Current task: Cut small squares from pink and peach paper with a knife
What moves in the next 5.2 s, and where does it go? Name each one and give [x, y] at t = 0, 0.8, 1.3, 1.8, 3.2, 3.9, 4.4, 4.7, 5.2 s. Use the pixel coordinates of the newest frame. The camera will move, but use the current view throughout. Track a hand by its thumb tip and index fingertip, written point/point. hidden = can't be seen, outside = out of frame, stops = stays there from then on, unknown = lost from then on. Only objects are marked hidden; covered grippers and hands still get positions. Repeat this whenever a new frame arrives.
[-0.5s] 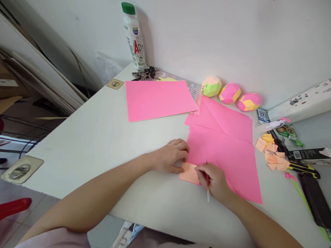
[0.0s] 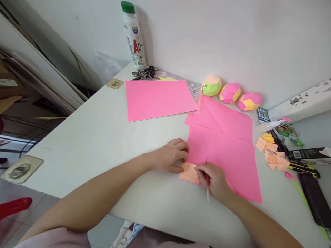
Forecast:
thin red pen-like tool: [208, 182] [208, 181] [208, 182] [207, 181] [207, 181] [205, 181] [225, 188] [222, 200] [218, 201]
left hand: [181, 169]/[182, 164] [180, 169]/[182, 165] [180, 173]/[182, 165] [180, 173]/[182, 165] [181, 173]/[182, 164] [182, 173]/[179, 172] [182, 179]/[194, 184] [184, 180]/[195, 186] [182, 179]/[197, 187]
right hand: [201, 172]/[197, 178] [200, 171]/[198, 180] [201, 173]/[197, 180] [200, 172]/[197, 179] [201, 171]/[197, 179] [201, 172]/[196, 179] [208, 172]/[202, 177] [209, 186]/[205, 190] [207, 191]/[209, 196]

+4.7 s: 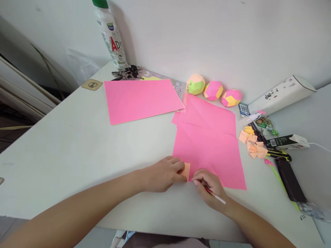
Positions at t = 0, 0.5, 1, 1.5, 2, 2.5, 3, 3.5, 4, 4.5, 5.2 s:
small peach paper square: [184, 171] [184, 171] [183, 171] [183, 171] [183, 172] [183, 171] [184, 171] [183, 172] [180, 171] [182, 175] [189, 178]
thin red pen-like tool: [209, 192] [206, 193] [206, 194] [206, 193] [206, 193] [207, 192] [206, 192] [215, 173] [217, 171] [219, 175] [212, 186]
left hand: [174, 177]/[185, 182] [171, 177]/[187, 182] [170, 177]/[187, 182] [171, 177]/[187, 182] [172, 177]/[187, 182] [172, 177]/[185, 182] [173, 177]/[185, 182] [179, 170]/[183, 171] [177, 172]/[178, 163] [180, 171]/[177, 172] [188, 176]/[183, 174]
right hand: [197, 180]/[194, 184] [196, 185]/[198, 189] [196, 185]/[198, 190] [196, 185]/[199, 190] [196, 185]/[199, 190] [195, 186]/[198, 189] [195, 187]/[198, 190] [202, 171]/[205, 173] [206, 170]/[207, 172] [210, 167]/[203, 172] [197, 180]/[200, 181]

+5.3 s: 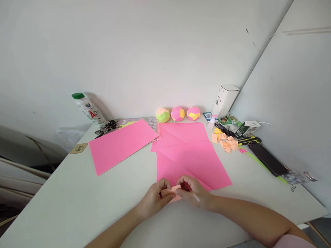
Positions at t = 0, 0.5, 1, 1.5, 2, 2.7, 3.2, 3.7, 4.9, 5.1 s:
small peach paper square: [172, 193] [186, 186] [184, 188] [183, 187] [183, 188] [183, 187] [183, 187] [183, 187] [187, 185] [188, 186]
thin red pen-like tool: [191, 191] [202, 183] [201, 186] [200, 187] [199, 187] [199, 187] [199, 187] [198, 187] [205, 173] [213, 161]
left hand: [173, 193]/[167, 192] [171, 189]/[172, 189] [171, 188]/[174, 181] [171, 190]/[173, 192] [173, 190]/[174, 194] [175, 191]/[175, 195] [175, 191]/[174, 196] [175, 191]/[174, 196] [180, 199]/[186, 199] [179, 198]/[190, 196]
right hand: [177, 191]/[181, 191] [190, 180]/[193, 182] [188, 182]/[191, 185] [187, 183]/[190, 187] [187, 183]/[191, 187] [187, 183]/[190, 187] [187, 183]/[190, 186] [187, 183]/[189, 186] [195, 172]/[194, 172] [206, 154]/[204, 162]

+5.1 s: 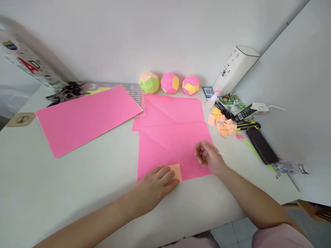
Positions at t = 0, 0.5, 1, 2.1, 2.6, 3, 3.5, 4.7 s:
small peach paper square: [175, 172] [175, 171] [174, 171] [175, 172] [175, 172] [174, 172] [171, 173] [144, 139]
thin red pen-like tool: [208, 149] [201, 184] [199, 188] [199, 188] [199, 188] [203, 169] [207, 150] [206, 175]
left hand: [164, 185]/[176, 183] [169, 185]/[181, 179] [168, 187]/[180, 180] [169, 187]/[181, 179] [168, 187]/[181, 179] [166, 182]/[180, 181] [168, 174]/[167, 161] [143, 143]/[139, 148]
right hand: [202, 141]/[197, 149] [189, 180]/[189, 185] [191, 185]/[191, 185] [190, 184]/[191, 185] [190, 185]/[191, 185] [190, 170]/[195, 171] [200, 146]/[198, 152] [195, 173]/[188, 166]

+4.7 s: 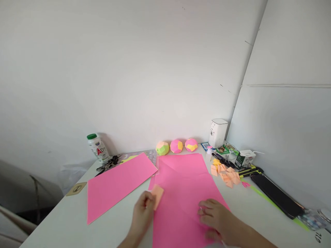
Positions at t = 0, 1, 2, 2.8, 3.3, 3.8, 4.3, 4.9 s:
small peach paper square: [157, 196] [152, 191] [186, 227] [185, 237] stops
thin red pen-like tool: [217, 233] [187, 197] [197, 214] [198, 218] [199, 220] stops
creased pink paper sheet: [186, 208] [185, 172] [182, 171] stops
left hand: [156, 200]/[152, 206] [150, 189]/[146, 198] [146, 178]/[142, 170] [143, 176]/[141, 171] [144, 179]/[143, 174] stops
right hand: [205, 231]/[198, 223] [179, 193]/[176, 186] [182, 220]/[188, 219] [182, 221]/[187, 221] [183, 223]/[188, 223] stops

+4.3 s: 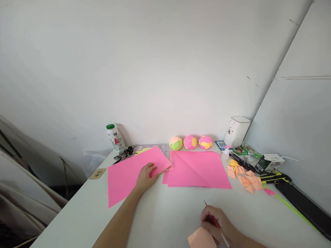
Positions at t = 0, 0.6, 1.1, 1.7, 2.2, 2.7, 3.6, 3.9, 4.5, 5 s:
small peach paper square: [201, 239] [202, 240] [201, 238] [235, 183] [238, 181] stops
thin red pen-like tool: [217, 225] [217, 226] [219, 224] [245, 189] [226, 194] [225, 194] hidden hidden [216, 228] [214, 222]
smooth pink paper sheet: [136, 173] [135, 173] [135, 172] [134, 174] [134, 174] [134, 174] [187, 232] [191, 231] outside outside
left hand: [157, 170]/[156, 165] [158, 171]/[158, 166] [158, 172]/[157, 167] [158, 173]/[157, 168] [158, 173]/[156, 170] [158, 173]/[156, 168] outside [184, 241]/[186, 231] outside/[185, 222] outside/[174, 244]
right hand: [200, 224]/[205, 224] [200, 226]/[204, 226] [202, 218]/[206, 223] [240, 181]/[236, 178] [222, 189]/[220, 186] [223, 188]/[220, 187] [225, 188]/[219, 186] [224, 190]/[216, 187] [207, 214]/[200, 210] [204, 212]/[197, 208]

